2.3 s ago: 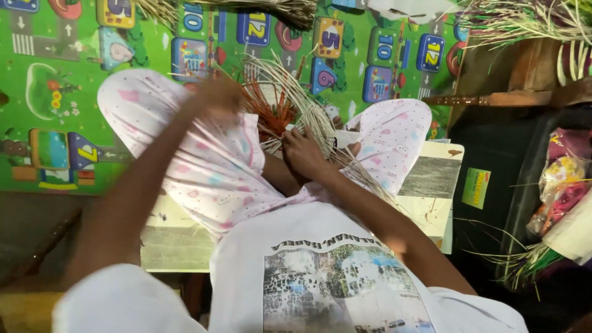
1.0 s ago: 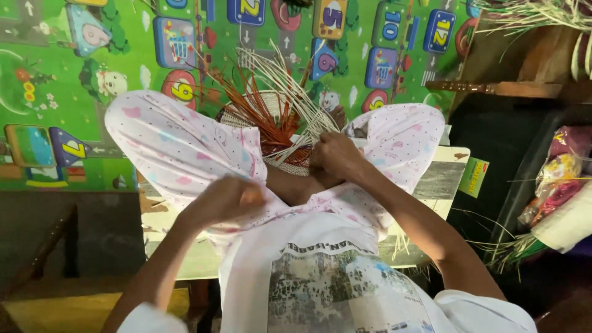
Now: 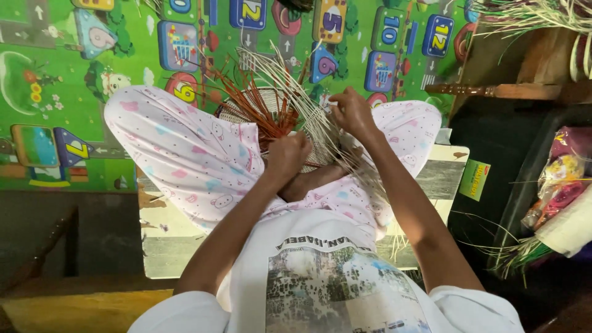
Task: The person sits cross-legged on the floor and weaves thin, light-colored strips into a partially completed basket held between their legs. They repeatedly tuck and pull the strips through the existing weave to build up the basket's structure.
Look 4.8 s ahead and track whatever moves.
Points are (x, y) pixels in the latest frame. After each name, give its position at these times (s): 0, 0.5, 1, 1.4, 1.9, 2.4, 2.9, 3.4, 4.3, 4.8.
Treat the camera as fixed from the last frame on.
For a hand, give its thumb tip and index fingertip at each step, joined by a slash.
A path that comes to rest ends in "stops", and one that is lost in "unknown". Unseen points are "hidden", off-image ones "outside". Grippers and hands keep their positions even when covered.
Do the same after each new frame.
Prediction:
partly woven basket with cream and orange strips: (273, 128) (274, 129) (281, 133) (281, 123) (281, 122) (286, 126) (291, 127) (281, 118) stops
left hand: (309, 147)/(302, 149) (328, 199)/(314, 178) (327, 203)/(316, 184) (312, 142)/(309, 135) (293, 144)/(290, 146) (273, 140)/(271, 136) (241, 111)/(229, 121) (187, 181)/(179, 187) (309, 128)/(308, 123) (311, 131)/(314, 129)
right hand: (332, 110)/(328, 104) (324, 112)/(316, 108) (338, 133)/(332, 123) (340, 135)/(333, 120) (313, 151)/(306, 140) (305, 157)/(303, 148) (303, 153)/(305, 141) (303, 150)/(299, 140) (317, 141)/(319, 138) (320, 134)/(323, 133)

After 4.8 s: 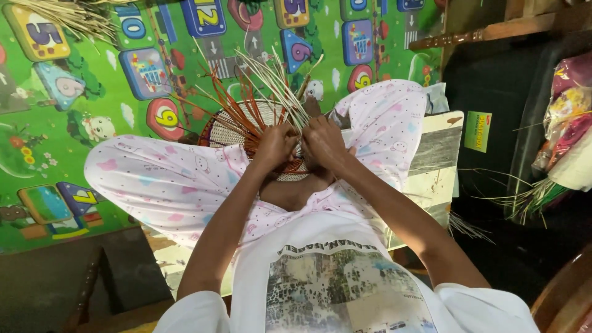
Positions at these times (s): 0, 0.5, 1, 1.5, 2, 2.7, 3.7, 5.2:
right hand: (306, 140)/(309, 139) (299, 141)/(304, 144) (302, 139)/(305, 140) (289, 129)/(292, 129) (305, 147)/(311, 149) (304, 146)/(306, 137) (292, 119)/(300, 121) (308, 143)/(315, 139)

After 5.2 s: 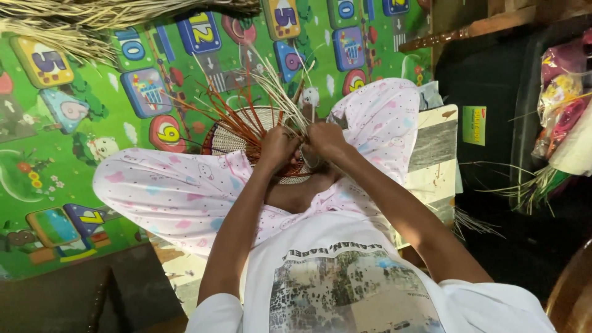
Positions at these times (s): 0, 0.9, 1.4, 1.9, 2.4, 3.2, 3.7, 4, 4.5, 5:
left hand: (300, 143)/(303, 144) (297, 138)/(297, 145) (305, 137)/(301, 156) (305, 138)/(303, 156) (303, 140)/(306, 151) (298, 136)/(297, 146) (305, 138)/(295, 143) (302, 133)/(296, 140) (303, 134)/(295, 143) (305, 139)/(301, 143)
right hand: (307, 145)/(314, 141) (299, 121)/(310, 81) (304, 140)/(311, 114) (308, 143)/(317, 141) (310, 148)/(320, 148) (298, 133)/(307, 126) (300, 153)/(302, 146) (302, 143)/(305, 136) (312, 146)/(319, 141) (307, 120)/(314, 116)

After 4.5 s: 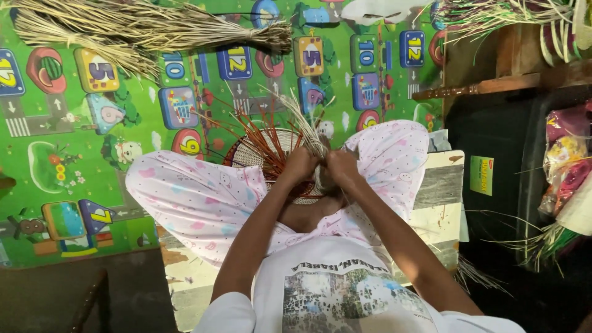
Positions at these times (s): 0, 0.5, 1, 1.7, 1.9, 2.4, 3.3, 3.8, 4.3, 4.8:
left hand: (318, 159)/(310, 167) (319, 163)/(315, 167) (323, 157)/(320, 164) (319, 161)/(318, 164) (320, 160)/(319, 163) (321, 165)/(319, 165) (319, 158)/(315, 157) stops
right hand: (324, 172)/(332, 168) (323, 146)/(330, 144) (320, 160)/(327, 155) (321, 156)/(332, 158) (318, 161)/(326, 157) (326, 165)/(334, 168) (326, 168)/(335, 165) (319, 154)/(324, 148) (330, 172)/(335, 163) (320, 152)/(328, 150)

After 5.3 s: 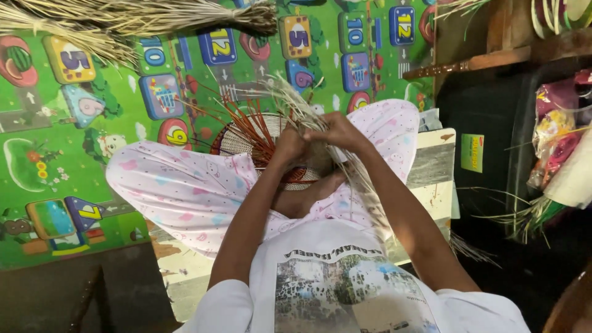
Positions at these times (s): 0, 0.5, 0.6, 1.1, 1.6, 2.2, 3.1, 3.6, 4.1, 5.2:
left hand: (312, 139)/(307, 137) (307, 143)/(302, 146) (312, 143)/(305, 150) (310, 140)/(303, 146) (314, 138)/(301, 141) (308, 134)/(303, 145) (213, 44)/(216, 48) (198, 31)/(156, 41) (314, 172)/(320, 132) (304, 120)/(294, 113)
right hand: (305, 139)/(308, 132) (321, 150)/(330, 150) (321, 142)/(331, 145) (310, 132)/(316, 130) (318, 145)/(329, 150) (315, 136)/(318, 126) (336, 151)/(336, 151) (365, 184)/(361, 181) (416, 255)/(406, 256) (318, 132)/(306, 123)

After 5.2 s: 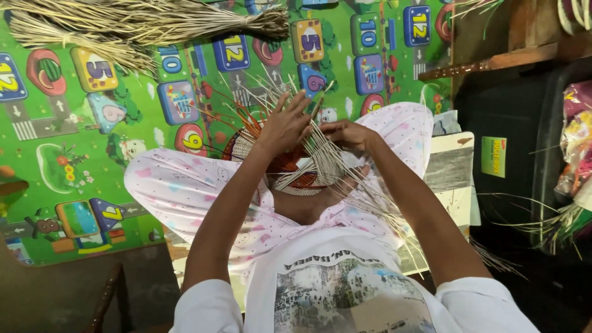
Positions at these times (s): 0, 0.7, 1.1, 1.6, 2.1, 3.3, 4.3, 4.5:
left hand: (315, 128)/(305, 121) (312, 126)/(305, 125) (316, 133)/(311, 129) (317, 133)/(308, 133) (321, 138)/(319, 135) (323, 137)/(319, 140) (320, 121)/(314, 110) (320, 134)/(318, 130)
right hand: (329, 139)/(317, 130) (322, 135)/(316, 128) (318, 133)/(315, 133) (324, 132)/(315, 127) (328, 137)/(316, 125) (336, 143)/(319, 121) (327, 128)/(327, 126) (334, 126)/(333, 123)

